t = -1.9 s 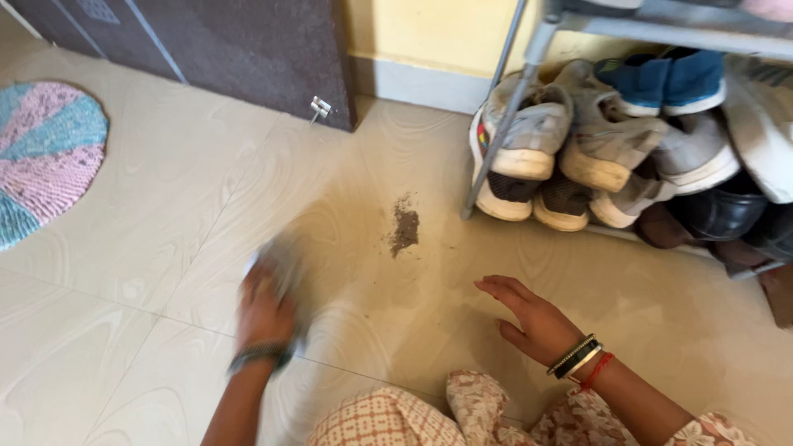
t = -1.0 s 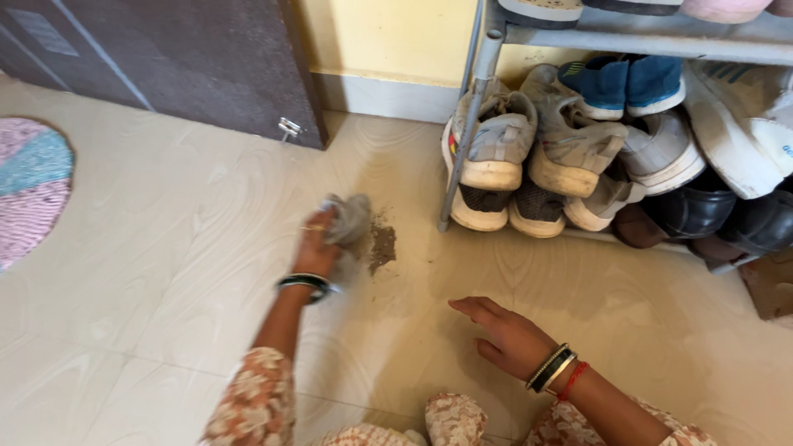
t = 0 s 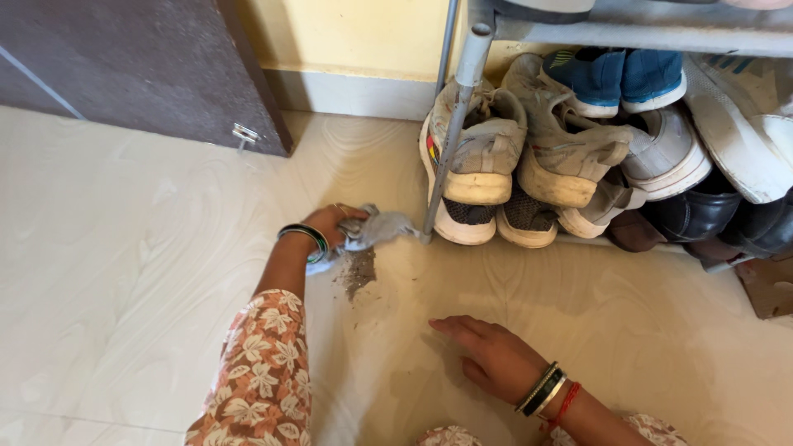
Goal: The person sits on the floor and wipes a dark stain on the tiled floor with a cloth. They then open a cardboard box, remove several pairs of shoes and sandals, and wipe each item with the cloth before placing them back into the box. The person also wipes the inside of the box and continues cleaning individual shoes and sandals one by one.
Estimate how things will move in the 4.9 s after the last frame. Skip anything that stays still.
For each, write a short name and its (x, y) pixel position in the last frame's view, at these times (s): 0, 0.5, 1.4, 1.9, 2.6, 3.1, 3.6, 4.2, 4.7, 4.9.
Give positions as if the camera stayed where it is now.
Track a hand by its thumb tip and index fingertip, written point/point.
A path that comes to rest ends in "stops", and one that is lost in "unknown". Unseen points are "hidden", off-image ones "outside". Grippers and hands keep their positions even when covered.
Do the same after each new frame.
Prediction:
grey cleaning cloth: (367, 232) (427, 312) (386, 267) (292, 279) (344, 256) (339, 278) (350, 254) (302, 257) (333, 246) (331, 247)
left hand: (337, 242)/(366, 216) (400, 334)/(429, 304) (387, 291)/(400, 257) (286, 271)/(260, 253) (333, 255)/(321, 237) (344, 283)/(328, 288) (336, 244)/(325, 233) (310, 268)/(290, 265) (326, 248)/(307, 231) (328, 242)/(301, 218)
right hand: (471, 364)/(435, 321) (486, 332)/(467, 288) (482, 338)/(456, 297) (477, 333)/(452, 294) (478, 332)/(450, 298) (476, 334)/(449, 299) (478, 334)/(450, 302) (476, 338)/(447, 306) (476, 344)/(446, 309) (460, 341)/(446, 292)

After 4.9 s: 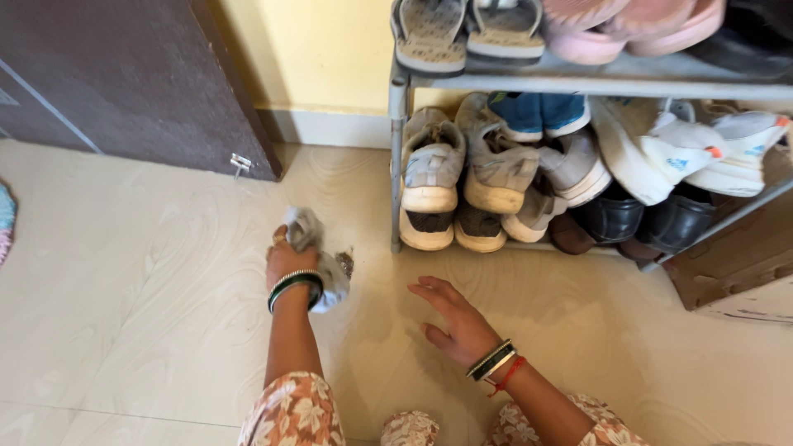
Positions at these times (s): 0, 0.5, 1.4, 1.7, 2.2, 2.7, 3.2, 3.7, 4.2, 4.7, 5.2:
grey cleaning cloth: (316, 254) (455, 284) (475, 276) (466, 283) (374, 250) (380, 272) (427, 275) (471, 277) (473, 299) (569, 331) (437, 314)
left hand: (313, 249)/(289, 228) (432, 302)/(449, 268) (471, 299)/(457, 266) (459, 307)/(427, 257) (346, 223)/(350, 219) (344, 237)/(328, 213) (412, 273)/(396, 223) (443, 283)/(438, 256) (468, 299)/(458, 254) (330, 241)/(305, 215) (385, 229)/(384, 214)
right hand: (426, 329)/(413, 286) (471, 312)/(471, 245) (460, 315)/(482, 259) (461, 310)/(482, 249) (452, 303)/(459, 252) (414, 279)/(415, 246) (456, 281)/(473, 212) (481, 299)/(491, 248) (458, 338)/(480, 256) (560, 325)/(600, 305) (440, 320)/(424, 291)

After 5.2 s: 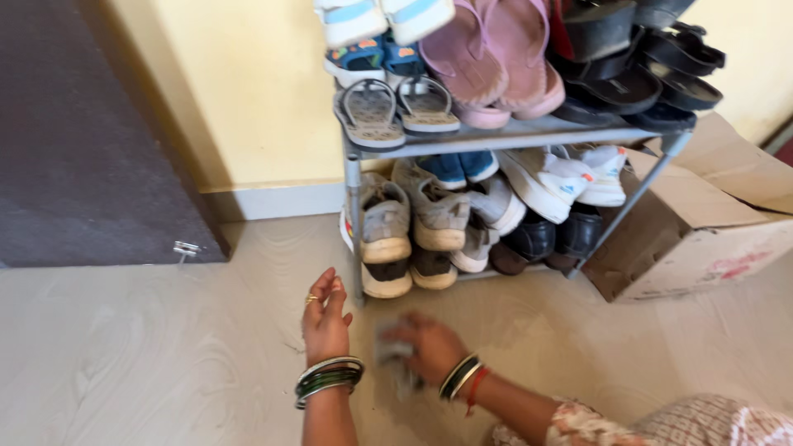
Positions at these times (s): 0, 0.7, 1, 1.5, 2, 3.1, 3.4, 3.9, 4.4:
grey cleaning cloth: (396, 353) (352, 235) (350, 216) (347, 214) (387, 228) (548, 158) (512, 155) (555, 158) (612, 189)
left hand: (336, 281)/(332, 266) (309, 261)/(349, 251) (316, 260)/(352, 255) (312, 262)/(344, 251) (348, 241)/(336, 224) (413, 206)/(414, 149) (439, 199)/(440, 146) (454, 199)/(470, 143) (475, 188)/(477, 142)
right hand: (401, 358)/(381, 333) (354, 260)/(347, 223) (360, 235)/(353, 197) (359, 234)/(349, 198) (401, 252)/(384, 218) (568, 173)/(553, 154) (529, 180)/(519, 163) (568, 176)/(555, 159) (625, 205)/(616, 186)

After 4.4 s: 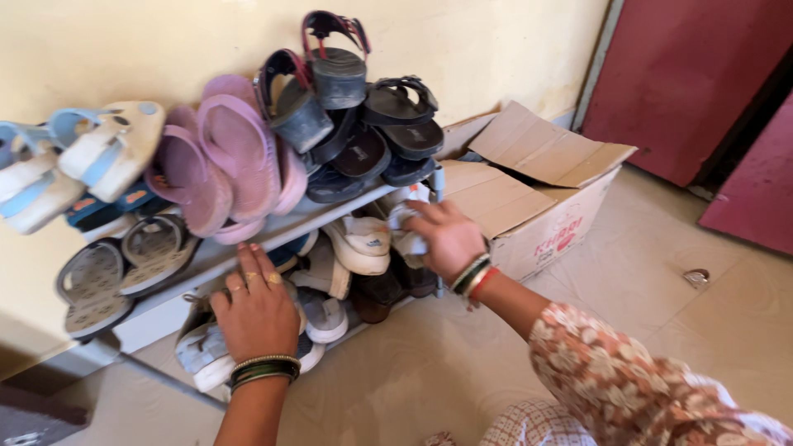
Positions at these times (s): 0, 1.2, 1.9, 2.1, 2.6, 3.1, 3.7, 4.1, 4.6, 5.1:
grey cleaning cloth: (408, 229) (432, 234) (433, 252) (433, 235) (429, 236) (429, 247) (433, 260) (431, 264) (434, 264) (442, 295)
left hand: (273, 283)/(256, 242) (342, 222)/(341, 214) stops
right hand: (425, 239)/(409, 226) (434, 225)/(449, 210) (436, 255)/(440, 238) (437, 241)/(442, 225) (431, 234)/(434, 225) (435, 249)/(437, 237) (436, 262)/(438, 251) (437, 262)/(440, 252) (442, 266)/(440, 253) (449, 299)/(449, 282)

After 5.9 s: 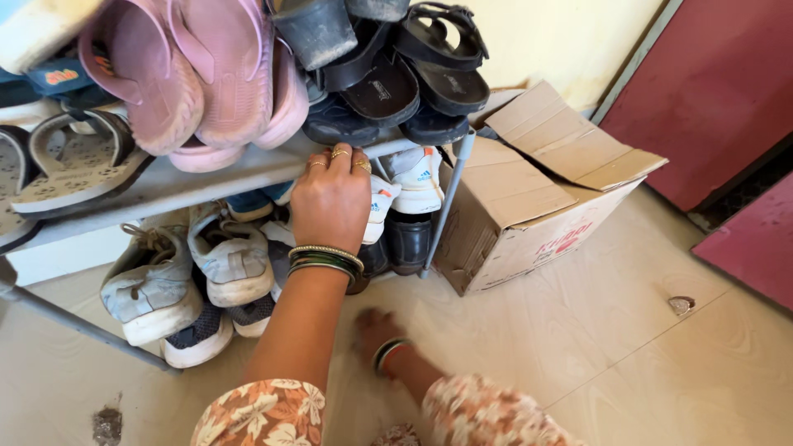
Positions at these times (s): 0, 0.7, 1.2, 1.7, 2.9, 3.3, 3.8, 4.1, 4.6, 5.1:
grey cleaning cloth: (365, 332) (346, 357) stops
cardboard box: (535, 186) (535, 186) (537, 184) (530, 180) (581, 222) (622, 299) (621, 296) (610, 290) (659, 291) (637, 297)
left hand: (355, 170)/(353, 152) (288, 305)/(302, 273) (446, 313)/(448, 255) (544, 276)/(555, 232) (513, 273)/(510, 254) (516, 336)/(519, 309) (521, 342)/(515, 301) (532, 330)/(514, 298) (528, 345)/(519, 301) (573, 349)/(567, 283)
right hand: (359, 350)/(365, 323) (346, 368)/(336, 330) (529, 194)/(569, 178) (548, 157)/(563, 167) (555, 299)/(546, 267) (585, 337)/(573, 316) (771, 274)/(755, 243) (717, 298)/(717, 276) (513, 277)/(517, 258) (607, 238)/(613, 221)

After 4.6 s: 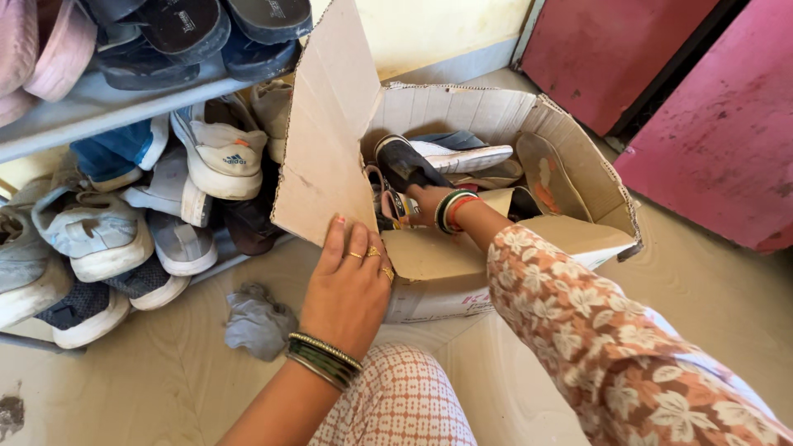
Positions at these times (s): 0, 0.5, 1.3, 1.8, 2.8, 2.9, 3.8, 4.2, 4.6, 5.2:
cardboard box: (477, 204) (469, 216) (507, 274) (522, 233) (495, 241) (484, 240) (476, 249) stops
small white and pink sneaker: (399, 208) (399, 208) (399, 208) (399, 208) (399, 208) (399, 208) (425, 233) (420, 156) (388, 119) (208, 307)
black slip-on shoe: (406, 165) (406, 165) (406, 165) (406, 165) (406, 165) (406, 165) (406, 165) (406, 165) (428, 204) (449, 165)
left hand: (379, 276)/(372, 235) (408, 271)/(394, 208) (428, 347)/(421, 287) (428, 271)/(432, 231) (355, 249)/(357, 203) (346, 252)/(351, 205) (391, 225)/(393, 175) (406, 206)/(420, 163) (365, 163)/(358, 133) (189, 326)/(179, 310)
right hand: (408, 221)/(417, 203) (470, 166)/(481, 151) (509, 351)/(504, 295) (542, 319)/(562, 306) (428, 325)/(433, 302) (433, 328)/(428, 298) (449, 219)/(448, 205) (445, 173)/(441, 166) (434, 206)/(423, 180) (467, 175)/(471, 144)

